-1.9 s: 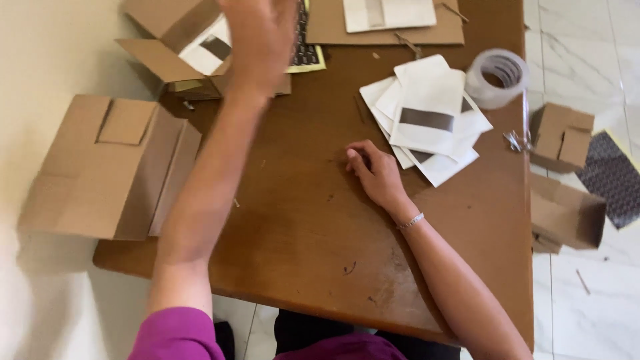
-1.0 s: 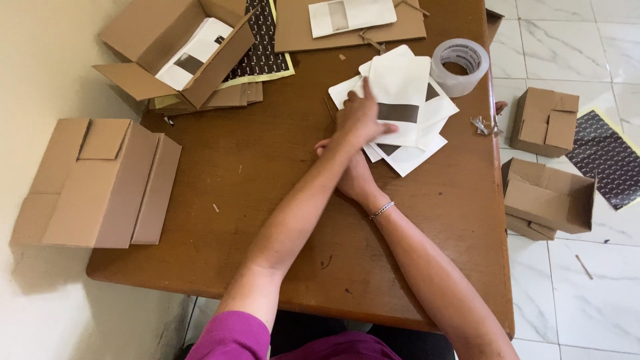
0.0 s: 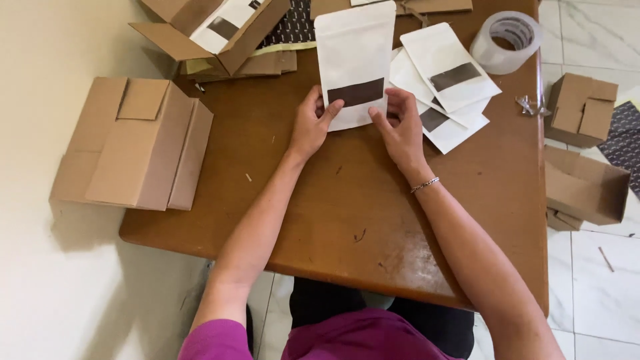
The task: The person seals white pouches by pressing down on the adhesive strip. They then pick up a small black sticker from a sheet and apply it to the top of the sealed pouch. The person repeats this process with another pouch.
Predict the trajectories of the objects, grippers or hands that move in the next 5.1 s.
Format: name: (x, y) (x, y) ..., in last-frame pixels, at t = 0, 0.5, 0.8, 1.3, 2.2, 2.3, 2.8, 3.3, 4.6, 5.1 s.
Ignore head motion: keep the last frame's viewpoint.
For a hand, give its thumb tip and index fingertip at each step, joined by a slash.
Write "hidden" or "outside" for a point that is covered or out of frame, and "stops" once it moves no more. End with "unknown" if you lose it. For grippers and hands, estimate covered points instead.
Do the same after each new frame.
white pouch with clear window: (355, 69) (371, 92) (363, 84) (361, 82) (360, 97) (360, 96) (359, 104) (359, 107) (345, 76) (342, 73)
left hand: (344, 100)/(337, 96) (362, 133)/(355, 114) (361, 115)/(351, 113) (358, 114)/(351, 113) (343, 107)/(345, 127) (344, 109)/(345, 127) (364, 128)/(355, 124) (348, 109)/(343, 130) (365, 118)/(358, 103) (338, 99)/(340, 112)
right hand: (372, 110)/(392, 91) (357, 114)/(367, 121) (349, 130)/(360, 123) (373, 114)/(378, 133) (381, 109)/(377, 131) (374, 110)/(372, 127) (355, 118)/(368, 111) (374, 110)/(376, 126) (376, 111)/(372, 125) (388, 102)/(369, 114)

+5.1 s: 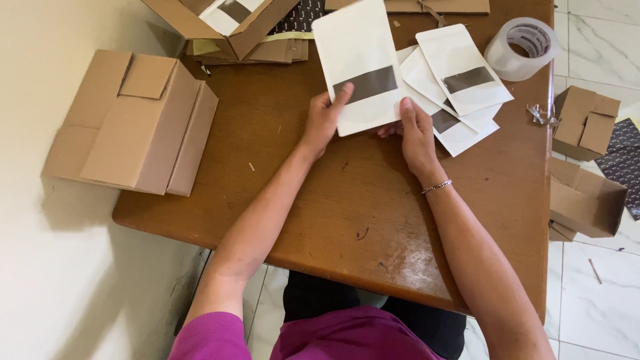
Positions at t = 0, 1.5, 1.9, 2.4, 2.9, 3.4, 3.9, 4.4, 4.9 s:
white pouch with clear window: (359, 66) (378, 86) (378, 88) (378, 83) (368, 145) (366, 159) stops
left hand: (352, 93)/(352, 106) (374, 123)/(371, 108) (370, 116)/(366, 96) (354, 87)/(359, 87) (361, 92)/(362, 103) (371, 120)/(357, 122) (359, 108)/(352, 116) (361, 116)/(358, 120) (368, 123)/(358, 121)
right hand: (403, 100)/(382, 110) (372, 119)/(383, 117) (378, 113)/(383, 104) (400, 102)/(394, 94) (399, 103)/(397, 107) (370, 114)/(383, 125) (390, 105)/(390, 120) (376, 116)/(386, 125) (372, 118)/(384, 118)

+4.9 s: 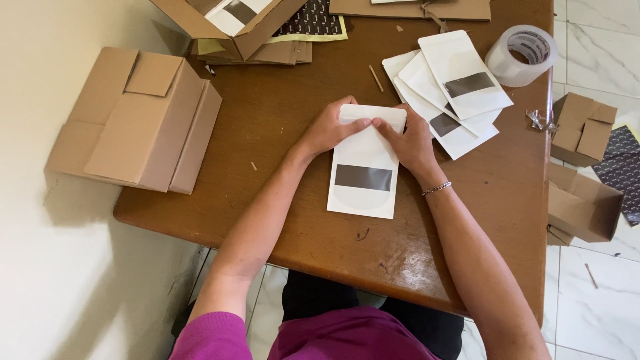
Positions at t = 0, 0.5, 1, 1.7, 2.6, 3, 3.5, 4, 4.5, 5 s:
white pouch with clear window: (366, 160) (349, 139) (348, 145) (356, 154) (364, 161) stops
left hand: (370, 125)/(361, 122) (356, 96)/(347, 85) (344, 98)/(348, 82) (367, 117)/(367, 89) (364, 126)/(369, 103) (367, 124)/(371, 104) (367, 123)/(368, 104) (369, 124)/(369, 106) (367, 125)/(367, 107) (364, 124)/(363, 106)
right hand: (374, 120)/(386, 120) (386, 113)/(387, 122) (384, 118)/(388, 125) (376, 118)/(385, 107) (380, 123)/(388, 105) (373, 124)/(378, 107) (374, 124)/(372, 105) stops

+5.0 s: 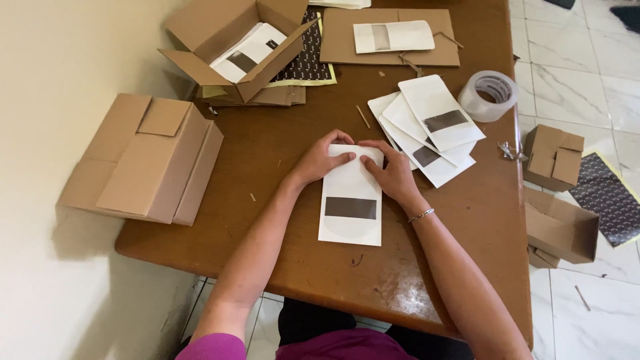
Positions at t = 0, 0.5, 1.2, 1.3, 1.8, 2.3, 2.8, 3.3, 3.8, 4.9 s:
white pouch with clear window: (352, 193) (352, 193) (352, 193) (353, 194) (354, 198) (356, 194) (358, 193) (355, 192) (348, 192) (354, 174)
left hand: (354, 159)/(352, 143) (355, 159)/(354, 144) (353, 153)/(353, 144) (353, 153)/(354, 144) (356, 153)/(356, 146) (358, 153)/(355, 133) (364, 159)/(363, 141) (359, 148)/(357, 143) (350, 143)/(348, 144) (346, 132)/(344, 112)
right hand: (361, 158)/(359, 143) (362, 160)/(360, 144) (359, 156)/(358, 142) (360, 156)/(359, 142) (363, 158)/(360, 145) (365, 157)/(363, 144) (369, 153)/(367, 142) (368, 154)/(373, 144) (365, 153)/(369, 144) (372, 144)/(379, 139)

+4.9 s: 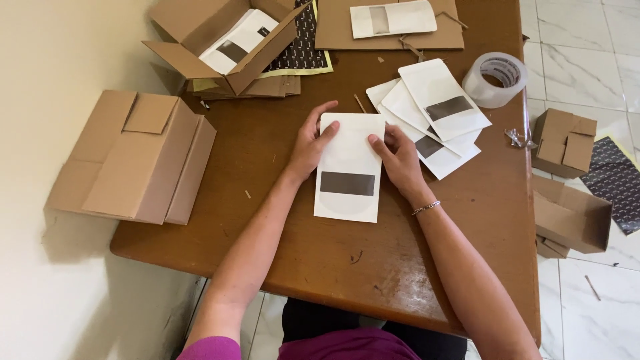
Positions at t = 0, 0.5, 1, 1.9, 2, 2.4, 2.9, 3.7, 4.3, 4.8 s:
white pouch with clear window: (350, 167) (357, 171) (356, 180) stops
left hand: (340, 123)/(337, 102) (357, 131)/(354, 142) (363, 143)/(353, 147) (363, 143)/(354, 142) (364, 141)/(354, 142) (364, 143)/(353, 147) (353, 139)/(347, 144) (360, 143)/(349, 147) (348, 140)/(346, 141) (356, 146)/(350, 149)
right hand: (368, 135)/(376, 129) (369, 132)/(372, 143) (362, 135)/(372, 146) (364, 139)/(376, 145) (372, 140)/(376, 146) (377, 142)/(379, 144) (366, 139)/(374, 142) (362, 140)/(374, 140) (362, 140)/(374, 141) (366, 141)/(374, 145)

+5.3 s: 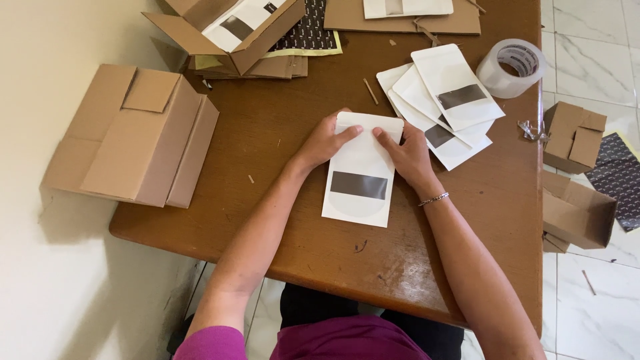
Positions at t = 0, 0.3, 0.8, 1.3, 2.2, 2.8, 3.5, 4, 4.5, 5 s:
right hand: (370, 127)/(380, 138) (384, 129)/(387, 134) (372, 129)/(381, 138) (383, 129)/(384, 131) (382, 127)/(383, 129) (388, 129)/(386, 132) (374, 127)/(383, 128) (383, 127)/(383, 131) (382, 131)/(383, 133) (376, 125)/(383, 129)

